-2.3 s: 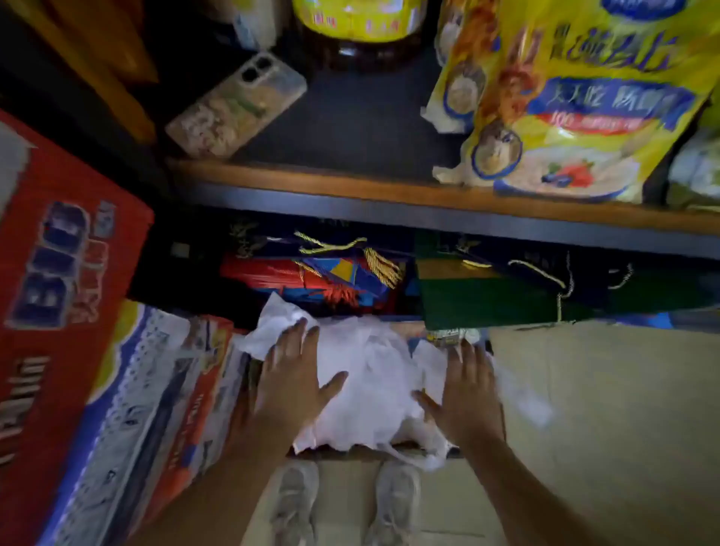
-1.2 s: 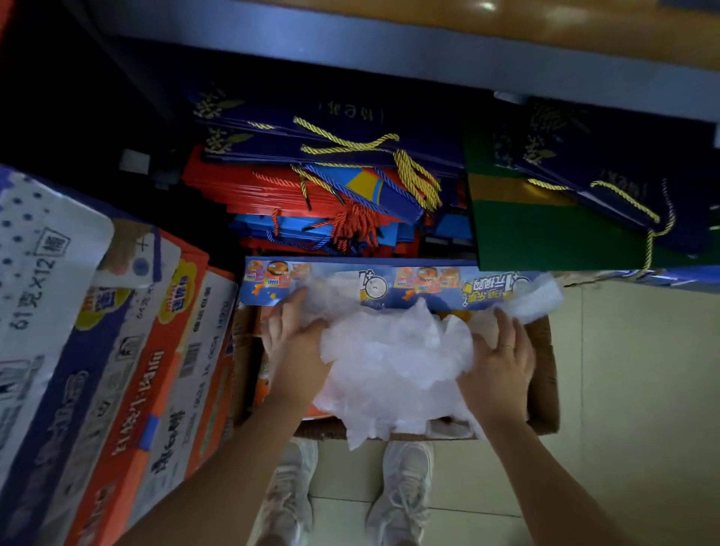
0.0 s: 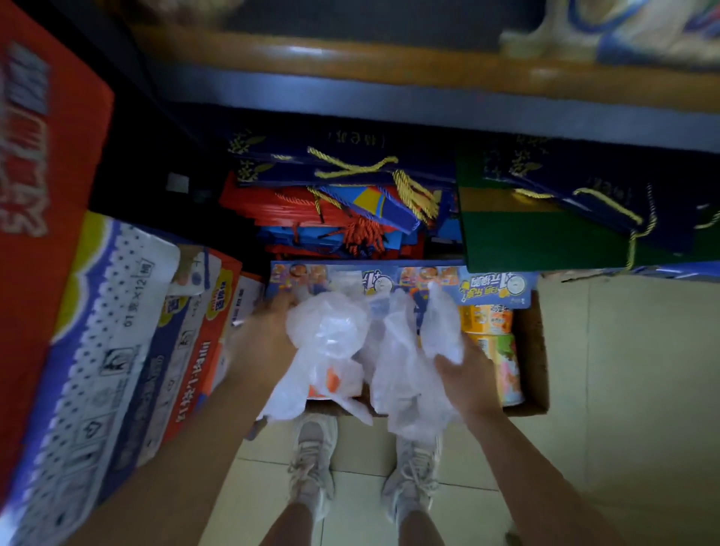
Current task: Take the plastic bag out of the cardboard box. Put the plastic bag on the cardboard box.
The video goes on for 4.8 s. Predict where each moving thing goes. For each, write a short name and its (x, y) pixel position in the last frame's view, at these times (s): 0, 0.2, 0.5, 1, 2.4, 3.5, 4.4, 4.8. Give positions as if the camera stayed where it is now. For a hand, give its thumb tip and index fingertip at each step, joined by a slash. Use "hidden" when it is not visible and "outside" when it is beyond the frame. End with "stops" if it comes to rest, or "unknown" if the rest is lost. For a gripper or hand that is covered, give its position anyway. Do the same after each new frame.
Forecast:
bunch of crumpled white plastic bags: (369, 351) (402, 371) (380, 354) (354, 346) hidden hidden hidden hidden
left hand: (289, 328)/(292, 300) (281, 344)/(289, 316) (270, 357)/(269, 322) (298, 362)/(268, 344) unknown
right hand: (434, 354)/(441, 337) (509, 381)/(519, 365) (454, 367)/(485, 337) (389, 358)/(428, 326) unknown

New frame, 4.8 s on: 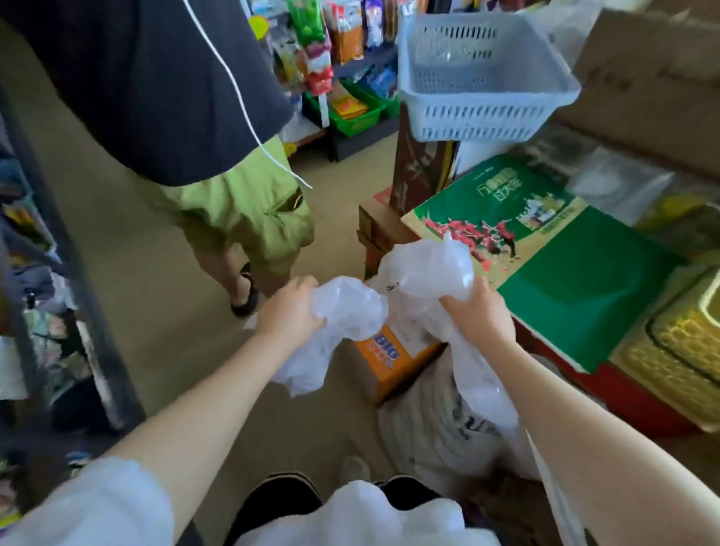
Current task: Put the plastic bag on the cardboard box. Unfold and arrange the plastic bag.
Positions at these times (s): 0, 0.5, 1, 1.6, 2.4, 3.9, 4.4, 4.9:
bunch of crumpled white plastic bags: (391, 302) (481, 205) (528, 215) (506, 199) (578, 184) (561, 176) stops
single translucent white plastic bag: hidden hidden hidden hidden hidden (461, 204) (430, 227) (429, 216)
left hand: (318, 309)/(314, 287) (427, 182)/(425, 176) (483, 200)/(489, 192) (460, 236)/(493, 203) (534, 204)/(566, 182) (474, 152)/(492, 161) (458, 196)/(461, 205) (469, 198)/(465, 203)
right hand: (443, 293)/(467, 280) (531, 217)/(553, 226) (564, 218)/(581, 228) (534, 205)/(569, 211) (592, 215)/(604, 218) (509, 200)/(506, 206) (515, 233)/(516, 236) (490, 203)/(502, 208)

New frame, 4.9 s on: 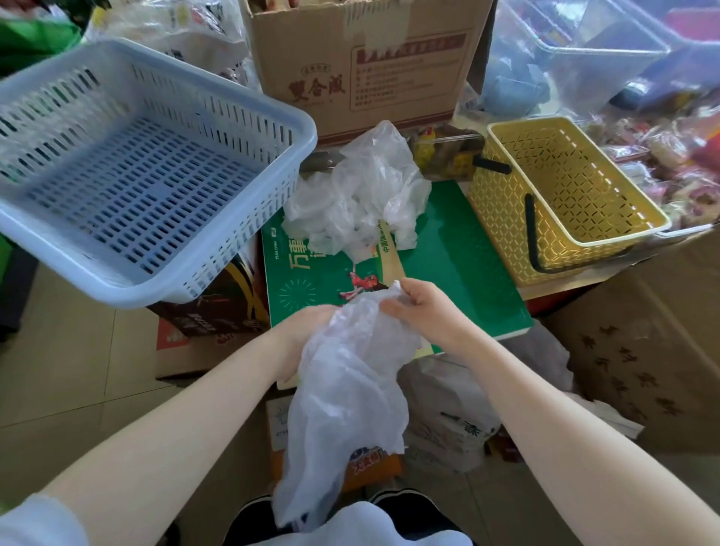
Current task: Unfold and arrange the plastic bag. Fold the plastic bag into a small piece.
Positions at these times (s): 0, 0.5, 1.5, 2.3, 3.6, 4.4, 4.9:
single translucent white plastic bag: (347, 383) (366, 371) (379, 370) (386, 367) (323, 381) (382, 348) (388, 305)
left hand: (350, 314)/(358, 328) (351, 327)/(359, 333) (353, 321)/(355, 293) (335, 322)/(344, 273) (350, 336)/(356, 311) (369, 293)/(347, 307) (323, 251)/(328, 243)
right hand: (379, 303)/(409, 306) (414, 280)/(430, 297) (399, 312)/(409, 318) (392, 314)/(405, 326) (382, 326)/(391, 336) (462, 256)/(464, 229) (419, 228)/(413, 217)

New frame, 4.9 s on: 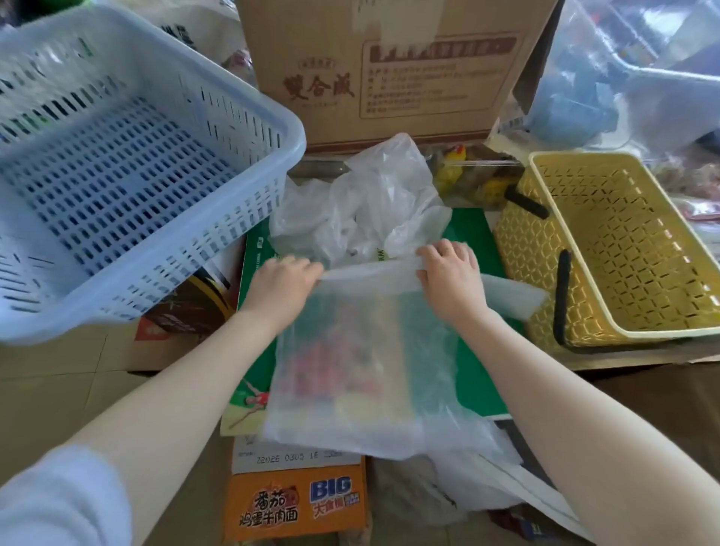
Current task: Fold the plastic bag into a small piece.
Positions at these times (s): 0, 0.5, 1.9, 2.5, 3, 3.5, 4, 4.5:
single translucent white plastic bag: (369, 355) (346, 355) (340, 351) (339, 348) (339, 352) (341, 392) (348, 375) (341, 380)
left hand: (304, 279)/(312, 269) (320, 463)/(318, 377) (323, 395)/(355, 366) (282, 430)/(303, 376) (251, 420)/(277, 397) (259, 409)/(268, 381) (276, 359)/(268, 368) (268, 368)/(280, 342)
right hand: (422, 268)/(419, 253) (369, 358)/(375, 324) (519, 428)/(510, 410) (394, 437)/(386, 381) (372, 425)/(353, 371) (363, 382)/(376, 404) (385, 346)/(393, 355) (363, 350)/(377, 351)

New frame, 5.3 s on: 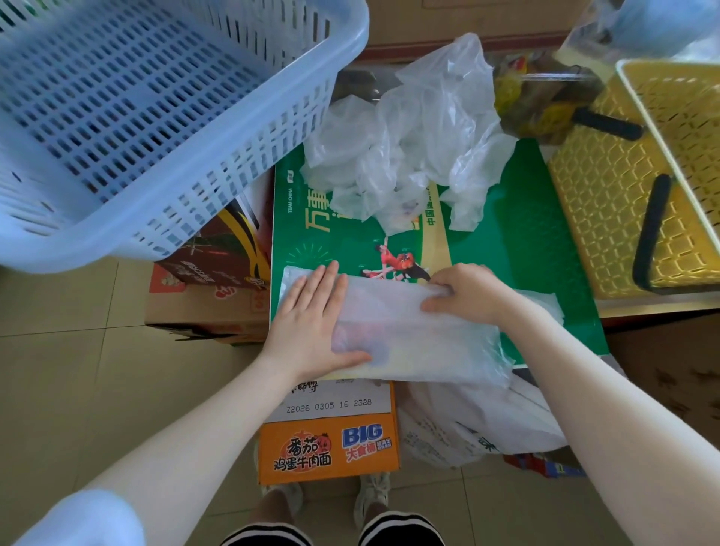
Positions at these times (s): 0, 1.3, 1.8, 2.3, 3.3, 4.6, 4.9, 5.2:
single translucent white plastic bag: (399, 326) (385, 319) (392, 323) (398, 319) (396, 325) (360, 303) stops
left hand: (373, 351)/(340, 275) (405, 360)/(375, 273) (368, 354)/(336, 270) (403, 350)/(388, 287) (379, 393)/(398, 347) (340, 352)/(327, 333) (380, 340)/(351, 296) (376, 349)/(334, 309)
right hand: (421, 302)/(443, 302) (393, 323)/(397, 275) (446, 340)/(501, 289) (435, 334)/(452, 284) (457, 353)/(456, 310) (408, 286)/(411, 314) (414, 296)/(416, 314) (405, 298)/(401, 264)

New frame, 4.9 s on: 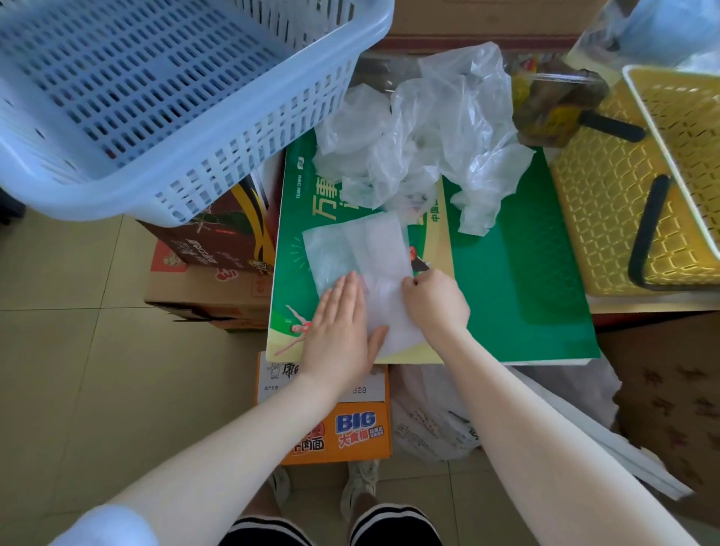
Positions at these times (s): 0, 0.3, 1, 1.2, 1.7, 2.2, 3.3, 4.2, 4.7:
single translucent white plastic bag: (368, 284) (364, 286) (364, 290) (362, 285) (363, 285) (361, 290) (363, 282) (366, 273) (357, 270)
left hand: (384, 321)/(357, 278) (379, 330)/(338, 291) (392, 339)/(342, 270) (397, 340)/(341, 277) (374, 312)/(360, 259) (363, 264)/(351, 223) (336, 292)/(328, 280) (363, 293)/(348, 248) (360, 296)/(343, 242)
right hand: (417, 282)/(419, 299) (409, 283)/(407, 250) (356, 246)/(371, 207) (367, 298)/(376, 259) (387, 290)/(396, 255) (387, 295)/(399, 261) (406, 285)/(427, 304) (408, 256)/(419, 260) (352, 276)/(363, 258)

